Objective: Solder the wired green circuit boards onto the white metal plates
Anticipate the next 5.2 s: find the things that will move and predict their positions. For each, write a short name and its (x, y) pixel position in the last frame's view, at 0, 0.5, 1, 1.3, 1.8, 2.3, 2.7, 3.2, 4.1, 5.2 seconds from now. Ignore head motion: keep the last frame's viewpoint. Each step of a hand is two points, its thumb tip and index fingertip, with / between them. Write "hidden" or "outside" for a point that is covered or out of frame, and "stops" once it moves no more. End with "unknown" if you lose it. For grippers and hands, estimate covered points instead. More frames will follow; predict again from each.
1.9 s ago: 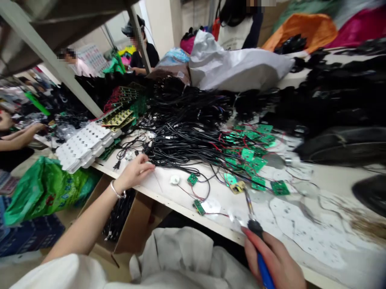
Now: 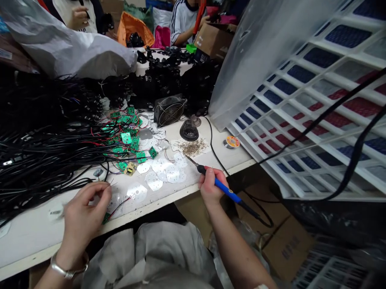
blue soldering iron: (220, 185) (219, 185) (199, 205) (183, 220) (179, 218) (180, 218) (180, 217) (186, 216) (179, 221) (180, 218)
left hand: (108, 188)/(108, 191) (126, 196)/(127, 199) (130, 200)/(132, 204) stops

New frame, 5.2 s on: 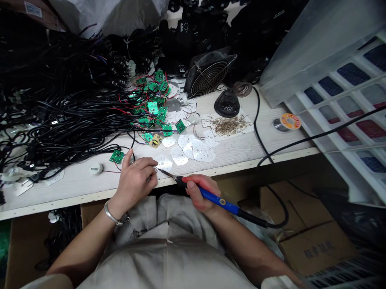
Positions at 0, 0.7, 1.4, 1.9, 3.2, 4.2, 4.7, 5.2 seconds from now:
blue soldering iron: (208, 195) (210, 190) (217, 177) (210, 173) (212, 176) (184, 179) (173, 180) (186, 179)
wired green circuit board with yellow back: (156, 140) (156, 140) (156, 140) (155, 140) (154, 142) (130, 143) hidden hidden
white metal plate: (165, 164) (160, 166) (130, 175) (145, 173) (145, 173) (145, 173) hidden hidden
white metal plate: (180, 156) (180, 156) (180, 156) (180, 156) (181, 165) (166, 168) (160, 169) (163, 166)
left hand: (154, 172)/(156, 176) (141, 174)/(147, 172) (112, 185)/(118, 177) (155, 147)/(150, 140) (165, 160)/(163, 158) (129, 130)/(123, 123) (146, 164)/(147, 165) (153, 162)/(151, 166)
right hand: (188, 180)/(182, 182) (196, 175)/(196, 168) (202, 166)/(206, 159) (198, 160)/(199, 154) (201, 163)/(203, 155) unknown

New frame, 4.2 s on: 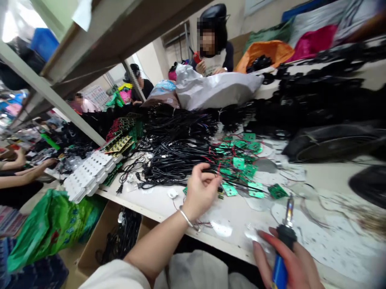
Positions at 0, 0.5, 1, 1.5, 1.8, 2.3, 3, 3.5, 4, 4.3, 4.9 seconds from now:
blue soldering iron: (292, 275) (267, 263) (301, 276) hidden outside outside outside outside outside outside outside
white metal plate: (252, 237) (241, 233) (251, 233) stops
left hand: (220, 179)/(214, 171) (228, 218)/(226, 219) (235, 220)/(231, 223) (240, 221)/(239, 224) (241, 224)/(240, 226) (239, 224)/(239, 227) (235, 222)/(234, 227) (235, 222)/(233, 227) (235, 222)/(235, 228) (234, 223)/(235, 227) (236, 216)/(237, 219)

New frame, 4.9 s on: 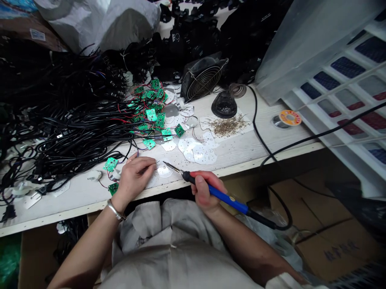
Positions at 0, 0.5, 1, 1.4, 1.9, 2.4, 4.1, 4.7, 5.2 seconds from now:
blue soldering iron: (214, 191) (180, 192) (181, 190) (202, 195) (196, 199) (198, 194) (178, 184) (174, 189) (175, 191)
left hand: (154, 165)/(156, 166) (154, 168)/(155, 169) (151, 170)/(155, 174) (150, 171)/(154, 174) (151, 171)/(155, 174) (150, 172)/(154, 175) (147, 173)/(145, 172) (3, 196)/(7, 191) (23, 188)/(31, 180)
right hand: (196, 175)/(190, 176) (166, 178)/(165, 173) (168, 176)/(166, 171) (187, 182)/(181, 183) (179, 185)/(173, 187) (183, 180)/(177, 183) (168, 182)/(166, 173) (166, 186)/(161, 171) (165, 181)/(163, 175)

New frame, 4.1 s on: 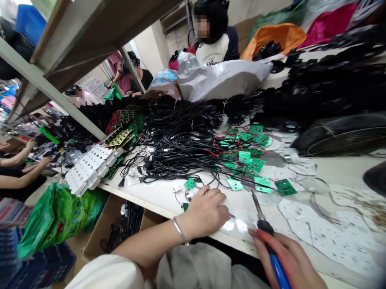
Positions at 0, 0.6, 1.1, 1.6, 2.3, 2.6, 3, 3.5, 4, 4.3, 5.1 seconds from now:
blue soldering iron: (274, 258) (274, 263) (274, 267) (285, 277) outside outside outside outside outside outside outside
left hand: (227, 213)/(223, 211) (128, 170)/(128, 168) (138, 171)/(141, 168) (168, 167)/(165, 169) (237, 222)/(237, 227) (239, 225)/(239, 230) stops
right hand: (257, 244)/(255, 230) (257, 248)/(255, 225) (256, 240)/(254, 231) (262, 241)/(260, 233) (331, 285)/(323, 270) outside/(309, 288) (314, 284)/(296, 276) (314, 278)/(296, 274) outside/(316, 281) (329, 285)/(306, 278) (317, 276)/(297, 272)

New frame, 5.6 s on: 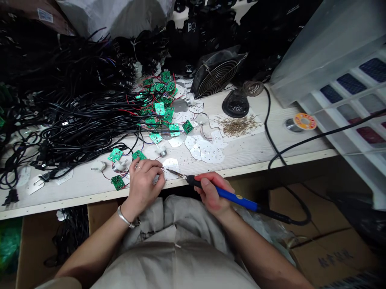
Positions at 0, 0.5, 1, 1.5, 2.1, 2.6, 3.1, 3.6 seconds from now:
blue soldering iron: (221, 193) (228, 188) (228, 187) (230, 182) (225, 185) (220, 183) (222, 165) (215, 169)
wired green circuit board: (118, 182) (118, 182) (118, 182) (118, 182) (110, 178) (98, 171) (102, 179) (102, 179)
wired green circuit board with yellow back: (139, 157) (139, 157) (139, 157) (139, 157) (139, 157) (134, 156) stops
white metal plate: (150, 175) (150, 175) (150, 175) (150, 175) (136, 193) (131, 191) (127, 189) (123, 187)
left hand: (161, 172)/(162, 176) (161, 173)/(163, 176) (155, 154)/(158, 155) (90, 182)/(95, 173) (133, 185)/(143, 178) (147, 159)/(149, 152) (154, 171)/(146, 170) (168, 167)/(169, 166)
right hand: (202, 177)/(195, 180) (212, 170)/(215, 164) (215, 168)/(213, 164) (218, 163)/(220, 158) (210, 167)/(211, 161) (208, 168)/(211, 163) (205, 158)/(212, 148) (202, 162)/(205, 150)

